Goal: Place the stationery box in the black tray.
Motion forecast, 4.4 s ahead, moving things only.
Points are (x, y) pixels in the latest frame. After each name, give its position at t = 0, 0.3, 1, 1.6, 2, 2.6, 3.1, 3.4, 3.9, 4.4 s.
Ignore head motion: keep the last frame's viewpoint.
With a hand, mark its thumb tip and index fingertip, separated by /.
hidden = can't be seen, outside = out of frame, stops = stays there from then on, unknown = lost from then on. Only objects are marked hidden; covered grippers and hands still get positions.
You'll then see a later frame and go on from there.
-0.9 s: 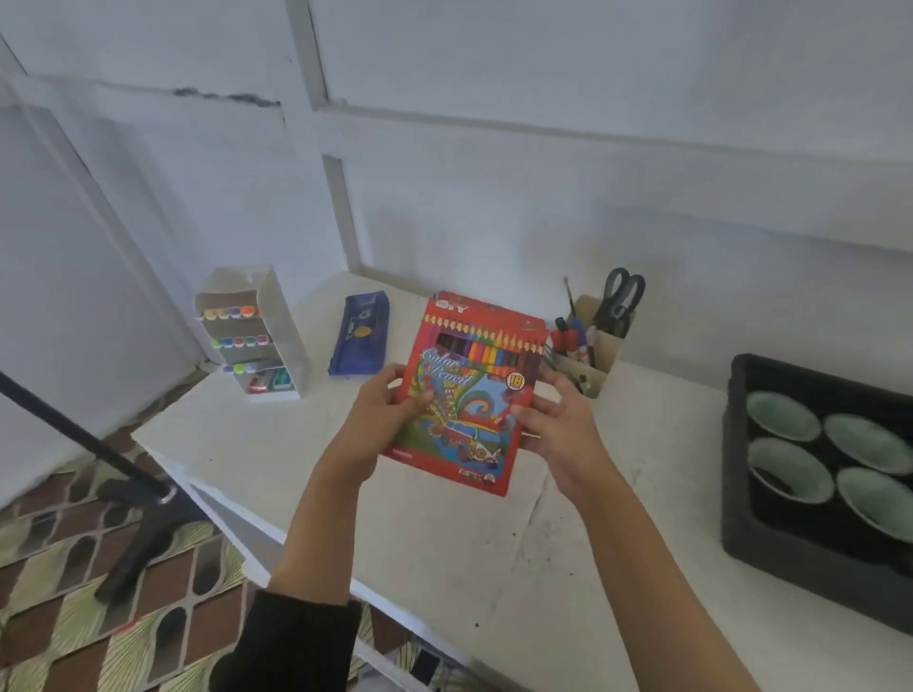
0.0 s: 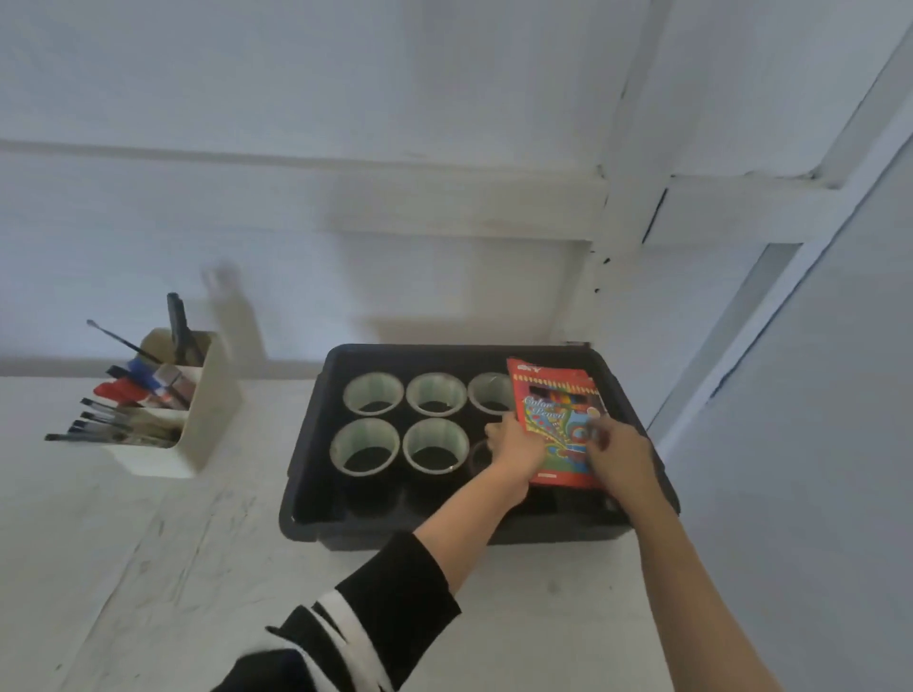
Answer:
blue zippered pencil case: outside outside outside outside outside outside outside (304, 395) (388, 508) (363, 512)
left hand: (539, 435)/(529, 418) (545, 430)/(522, 410) (225, 423)/(224, 384) outside outside outside outside (229, 364)/(226, 367) (336, 498)/(339, 488) (130, 534)/(142, 517)
right hand: (590, 437)/(592, 419) (575, 438)/(585, 409) (326, 474)/(292, 478) outside (4, 600)/outside (2, 590)/outside (140, 255)/(166, 257) (429, 377)/(445, 366) (493, 496)/(482, 489) (213, 474)/(205, 461)

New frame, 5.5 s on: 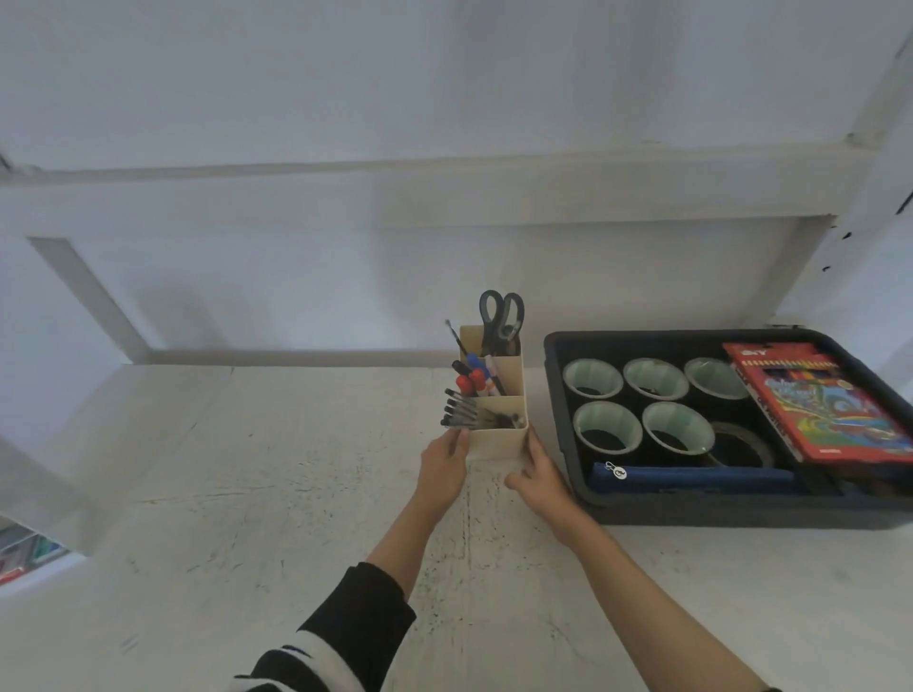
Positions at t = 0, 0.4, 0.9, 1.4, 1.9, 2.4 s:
white tiered marker holder: (31, 521) (31, 521) (31, 521) (31, 521) (147, 427) (387, 380)
left hand: (465, 429)/(478, 439) (437, 464)/(442, 436) (19, 662)/(40, 611) outside (6, 403)/(59, 400) (324, 334)/(349, 341)
right hand: (507, 483)/(521, 423) (494, 500)/(493, 472) (226, 546)/(196, 532) outside (50, 382)/(67, 385) (358, 316)/(363, 333)

